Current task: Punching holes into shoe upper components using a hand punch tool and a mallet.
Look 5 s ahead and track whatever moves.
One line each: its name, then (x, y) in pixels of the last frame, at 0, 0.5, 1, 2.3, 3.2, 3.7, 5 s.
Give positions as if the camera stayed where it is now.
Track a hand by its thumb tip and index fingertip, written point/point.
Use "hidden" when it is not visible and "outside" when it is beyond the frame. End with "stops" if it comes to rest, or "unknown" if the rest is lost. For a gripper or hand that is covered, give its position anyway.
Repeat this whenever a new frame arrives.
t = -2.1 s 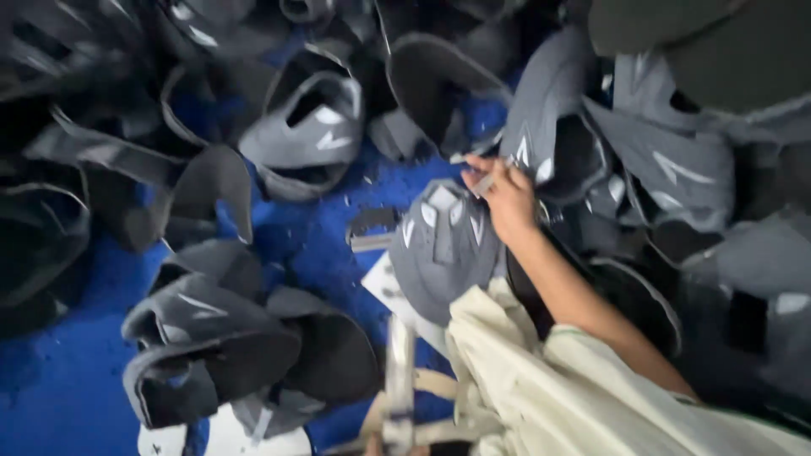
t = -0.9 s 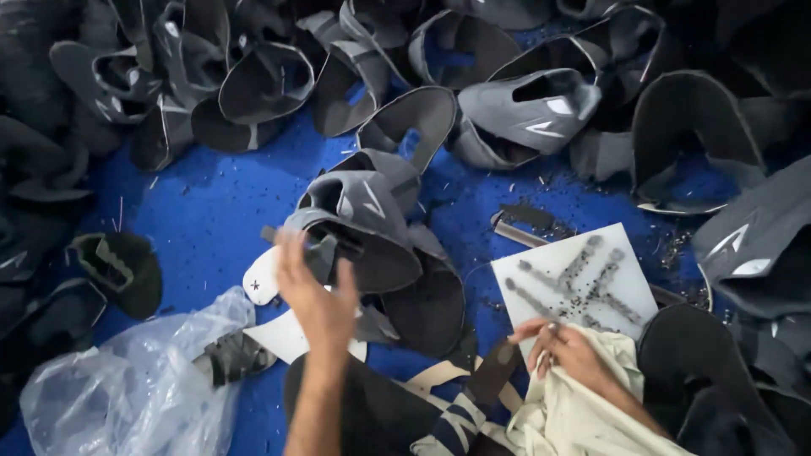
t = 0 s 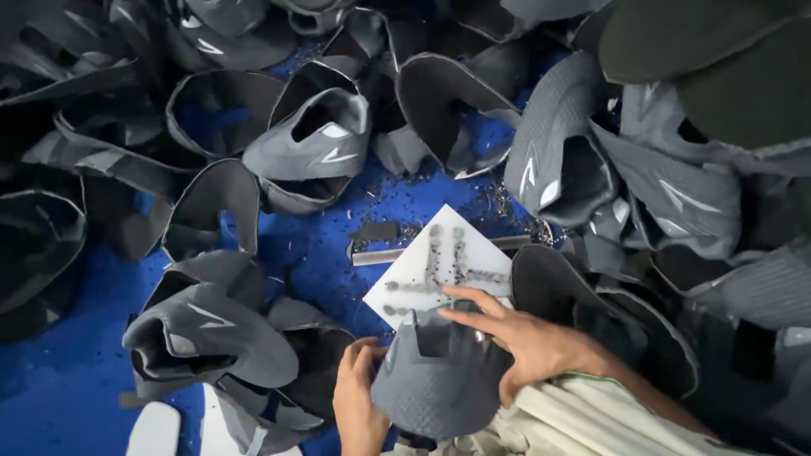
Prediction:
flat metal bar mallet with wrapped handle: (417, 415) (417, 415) (417, 415) (395, 425) outside (400, 328) (318, 334)
small metal hole punch: (480, 333) (480, 171) hidden (451, 255) (457, 241) (463, 228) (464, 202)
gray shoe upper with white logos: (437, 374) (435, 195) (446, 272) stops
left hand: (394, 369)/(383, 349) (388, 239)/(405, 197) (411, 324)/(437, 289) outside/(374, 445) (432, 442)/(398, 425) (442, 387)/(411, 375) (436, 397)/(394, 380)
right hand: (500, 414)/(436, 312) (472, 186)/(453, 152) (499, 291)/(473, 274) (449, 264)/(450, 264) (452, 251)/(446, 255) (457, 224)/(453, 231) (458, 198)/(453, 204)

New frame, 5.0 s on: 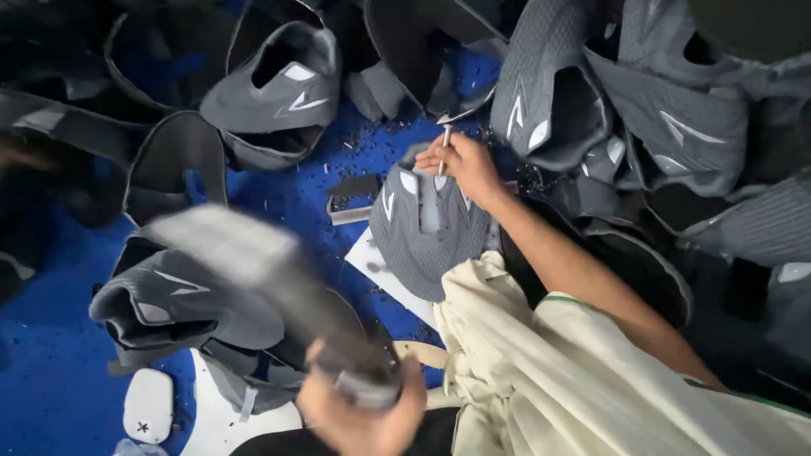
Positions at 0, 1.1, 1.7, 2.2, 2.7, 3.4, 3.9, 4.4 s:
flat metal bar mallet with wrapped handle: (285, 298) (362, 426) (385, 305) (367, 309) (346, 377) (387, 270) (404, 377) (404, 377)
small metal hole punch: (445, 148) (400, 218) (406, 219) (406, 208) (408, 188) (424, 165) (480, 155) (476, 195)
left hand: (414, 357)/(369, 342) (412, 359)/(384, 346) (413, 337)/(381, 327) (405, 321)/(380, 313) (406, 326)/(373, 318) (412, 325)/(382, 307) (400, 198)/(369, 200) (98, 343)/outside
right hand: (438, 144)/(433, 151) (403, 221)/(393, 221) (409, 210)/(399, 204) (409, 204)/(398, 202) (405, 192)/(402, 189) (423, 162)/(412, 157) (475, 155)/(470, 146) (467, 192)/(454, 190)

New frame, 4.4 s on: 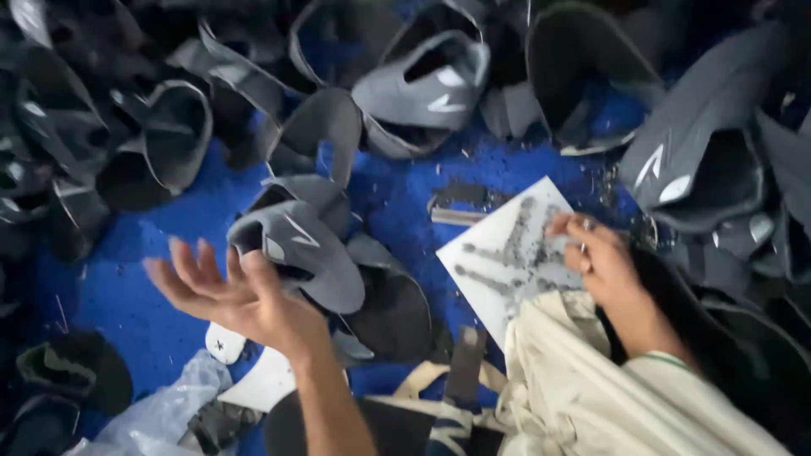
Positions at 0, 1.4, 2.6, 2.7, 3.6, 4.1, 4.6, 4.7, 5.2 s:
flat metal bar mallet with wrapped handle: (461, 390) (461, 390) (446, 375) (452, 354) (435, 414) (333, 358) (345, 348) (442, 404) (392, 381)
small metal hole punch: (585, 233) (577, 229) (539, 226) (540, 231) (548, 222) (554, 206) (557, 204) (553, 216) (565, 190)
gray shoe upper with white logos: (299, 253) (536, 238) (544, 241) stops
left hand: (267, 252)/(194, 252) (488, 275)/(507, 256) (457, 441)/(426, 378) (462, 426)/(424, 359) (505, 390)/(464, 367) (500, 350)/(469, 341) (502, 365)/(460, 338) (514, 346)/(478, 320) (516, 364)/(474, 348)
right hand: (576, 227)/(563, 222) (594, 271)/(567, 230) (534, 231)/(532, 233) (533, 237)/(531, 236) (539, 225)/(533, 230) (545, 204)/(536, 205) (550, 200)/(542, 204) (547, 211)/(539, 212) (559, 184)/(553, 193)

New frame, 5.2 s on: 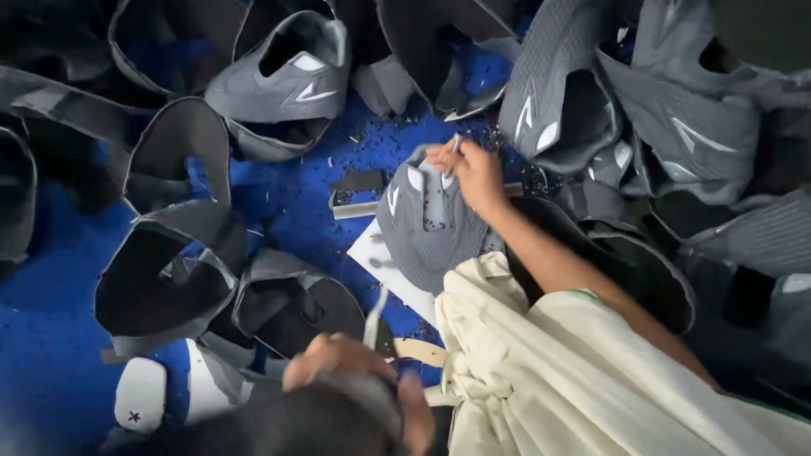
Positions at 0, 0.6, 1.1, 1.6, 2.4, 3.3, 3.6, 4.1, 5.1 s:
flat metal bar mallet with wrapped handle: (291, 424) (363, 311) (395, 280) (379, 328) (238, 338) (400, 232) (400, 385) stops
small metal hole punch: (452, 155) (419, 191) (415, 204) (411, 217) (421, 166) (480, 152) (501, 147) (524, 154) (508, 209)
gray shoe upper with white logos: (431, 218) (431, 218) (431, 218) (431, 218) (431, 218) (431, 218) (431, 218) (435, 191) hidden
left hand: (425, 356)/(380, 352) (407, 355)/(382, 357) (406, 342)/(385, 336) (405, 342)/(378, 328) (402, 369)/(370, 367) (412, 303)/(388, 292) (392, 405)/(356, 376) (394, 162)/(365, 139) outside/(547, 436)
right hand: (446, 150)/(443, 160) (418, 185)/(415, 187) (413, 222)/(399, 219) (407, 212)/(400, 211) (412, 160)/(410, 167) (417, 169)/(410, 160) (499, 149)/(482, 144) (511, 151)/(499, 147) (507, 214)/(500, 198)

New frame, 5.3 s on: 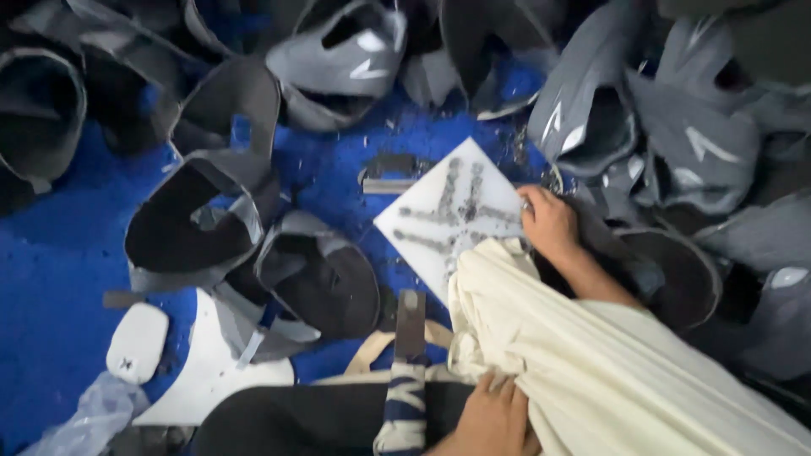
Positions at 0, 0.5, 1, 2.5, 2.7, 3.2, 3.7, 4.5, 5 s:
flat metal bar mallet with wrapped handle: (405, 374) (405, 374) (405, 374) (405, 374) (405, 374) (405, 374) (405, 374) (398, 361) (393, 352)
small metal hole punch: (527, 205) (528, 204) (531, 210) (534, 194) (542, 178) (505, 201) (507, 100) (512, 183) (467, 189)
gray shoe upper with white logos: (317, 275) (317, 275) (317, 275) (474, 83) (482, 83) (448, 197) (474, 77) (489, 164) (489, 164)
left hand: (526, 428)/(515, 384) (536, 406)/(518, 377) (523, 409)/(523, 380) (486, 225)/(458, 180) (494, 163)/(483, 119) (422, 230)/(389, 197) (428, 115)/(440, 81) (439, 300)/(449, 267) (416, 406)/(379, 355)
right hand: (525, 207)/(520, 193) (525, 208)/(522, 195) (526, 208)/(525, 200) (514, 195)/(507, 187) (529, 176)/(526, 171) (494, 209)/(483, 200) (489, 130)/(482, 67) (495, 197)/(488, 186) (460, 197)/(459, 200)

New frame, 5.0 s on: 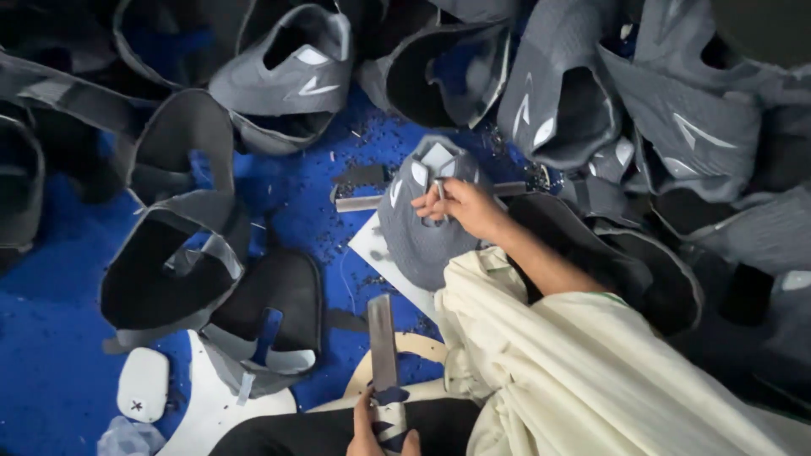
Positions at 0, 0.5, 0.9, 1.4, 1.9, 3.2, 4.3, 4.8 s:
flat metal bar mallet with wrapped handle: (385, 374) (422, 270) (241, 351) (367, 262) (403, 261) (349, 297) (384, 273) (378, 264)
small metal hole punch: (441, 195) (443, 190) (445, 186) (447, 162) (458, 158) (418, 192) (423, 194) (425, 169)
left hand: (412, 430)/(370, 380) (429, 335)/(400, 320) (394, 373)/(366, 368) (418, 326)/(387, 316) (433, 322)/(405, 316) (402, 345)/(371, 344) (412, 318)/(386, 314) (414, 313)/(384, 304)
right hand: (434, 206)/(433, 208) (436, 219)/(422, 207) (436, 185)/(432, 193) (439, 170)/(434, 177) (449, 166)/(441, 169) (416, 183)/(412, 186) (416, 196)/(404, 194) (419, 173)/(409, 170)

